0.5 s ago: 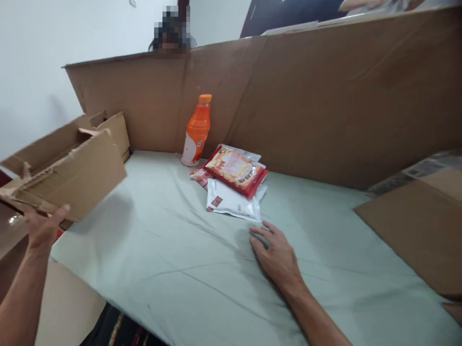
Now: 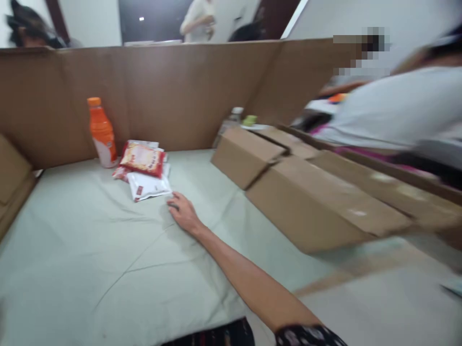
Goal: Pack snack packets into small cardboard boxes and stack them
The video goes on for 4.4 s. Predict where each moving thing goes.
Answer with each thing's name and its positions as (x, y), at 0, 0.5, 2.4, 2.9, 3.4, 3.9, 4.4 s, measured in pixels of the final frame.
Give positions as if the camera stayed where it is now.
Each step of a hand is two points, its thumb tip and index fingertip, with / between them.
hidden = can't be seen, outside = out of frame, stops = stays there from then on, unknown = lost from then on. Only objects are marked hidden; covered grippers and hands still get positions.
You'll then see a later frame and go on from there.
small cardboard box: (318, 204) (320, 203) (219, 270) (162, 267) (86, 203) (45, 168) (45, 168)
red and cream snack packet with white sachet: hidden hidden (196, 269) (183, 155) (153, 199) stops
right hand: (173, 208)/(168, 204) (299, 178)/(314, 162) (225, 249)/(215, 263) (204, 155)/(201, 152) (172, 179)/(169, 172) (249, 178)/(245, 170) (257, 156)/(265, 146)

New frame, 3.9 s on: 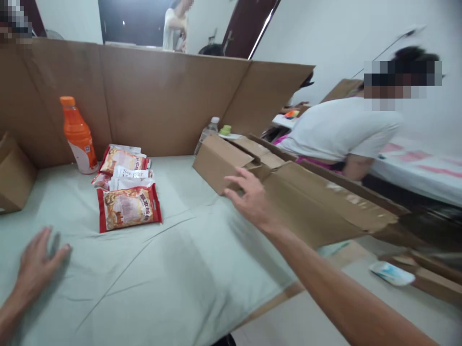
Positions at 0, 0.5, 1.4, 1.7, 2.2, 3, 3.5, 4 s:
small cardboard box: (220, 161) (221, 165) (218, 345) (200, 300) (213, 324) (177, 341) (172, 334) (168, 330)
red snack pouch: hidden hidden (199, 322) (173, 301) (255, 210) (125, 185) stops
orange and clear snack pouch: hidden hidden (195, 340) (195, 340) (195, 340) (195, 340) (146, 340) (153, 139)
left hand: (69, 243)/(55, 228) (139, 259)/(142, 238) outside/(111, 256) outside/(115, 260) outside/(118, 268) outside/(79, 289) outside/(78, 289) outside/(83, 286)
right hand: (225, 188)/(221, 180) (231, 166)/(237, 156) outside (204, 318)/(187, 309) (273, 249)/(256, 243) (152, 204)/(152, 208) (174, 341)/outside (162, 172)/(159, 178)

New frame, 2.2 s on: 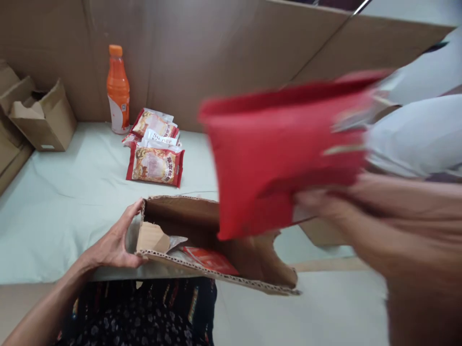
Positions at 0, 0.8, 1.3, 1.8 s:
small cardboard box: (209, 245) (179, 241) (174, 242) (170, 237)
red snack pouch: (285, 154) (156, 135) stops
orange and clear snack pouch: (202, 258) (202, 258) (153, 248) (199, 86)
left hand: (145, 259)/(140, 199) (126, 266)/(111, 204) (123, 265)/(110, 204) (123, 263)/(113, 204)
right hand: (287, 190)/(274, 184) (189, 137)/(186, 144) (175, 250)/(180, 265) (199, 120)/(192, 130)

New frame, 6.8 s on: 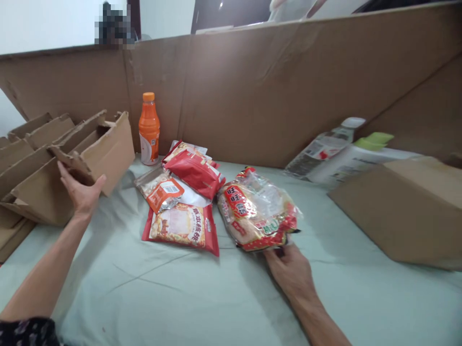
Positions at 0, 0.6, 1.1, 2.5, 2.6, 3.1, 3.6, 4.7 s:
small cardboard box: (107, 168) (108, 151) (110, 147) stops
small cardboard box: (401, 210) (401, 210) (401, 210) (401, 210) (401, 210) (441, 196) outside outside
orange and clear snack pouch: (160, 189) (160, 189) (161, 190) (205, 197) (203, 216) stops
clear and red rice cracker bag: (258, 211) (259, 211) (258, 211) (285, 214) stops
right hand: (262, 241)/(265, 242) (260, 243)/(265, 248) (259, 244)/(262, 245) (271, 230)/(263, 221) (295, 228)/(284, 218) outside outside outside

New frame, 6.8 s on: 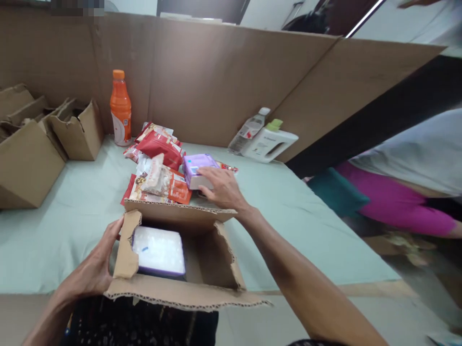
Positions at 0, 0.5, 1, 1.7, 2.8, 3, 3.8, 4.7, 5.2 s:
small cardboard box: (177, 255) (178, 258) (177, 256) (54, 187) (66, 160) stops
clear and red rice cracker bag: (227, 169) (227, 169) (227, 169) (227, 169) (219, 178) (215, 175) (203, 159) stops
purple tissue pack: (159, 253) (154, 250) (190, 143) (171, 160) stops
left hand: (136, 272)/(125, 213) (135, 273)/(124, 214) (138, 292)/(124, 217) (59, 216)/outside (137, 207)/(125, 182) (134, 208)/(129, 186) (132, 205)/(131, 190) (127, 199)/(120, 183) (113, 192)/(110, 183)
right hand: (201, 182)/(194, 170) (168, 269)/(143, 230) (193, 166)/(196, 134) (186, 203)/(182, 194) (225, 193)/(234, 187) (220, 187)/(223, 182) (211, 175)/(211, 173) (227, 172)/(230, 170) (226, 170)/(231, 168)

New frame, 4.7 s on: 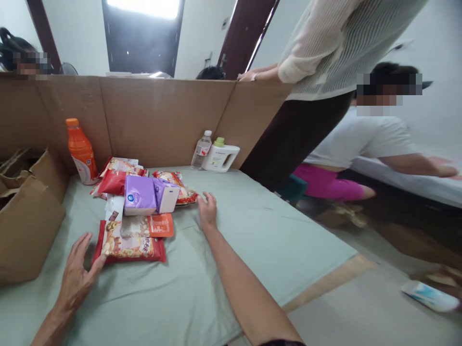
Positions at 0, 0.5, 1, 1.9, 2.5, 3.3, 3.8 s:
small cardboard box: (27, 223) (27, 223) (27, 223) (27, 223) (27, 223) outside (23, 323)
left hand: (101, 253)/(93, 234) (86, 247)/(82, 235) (86, 249)/(85, 239) (93, 266)/(105, 247) (57, 279)/(61, 252) outside outside
right hand: (198, 195)/(201, 191) (197, 193)/(202, 190) (194, 193)/(198, 190) (186, 204)/(189, 194) (193, 205)/(199, 198) (192, 205)/(195, 199) (149, 241)/(144, 226)

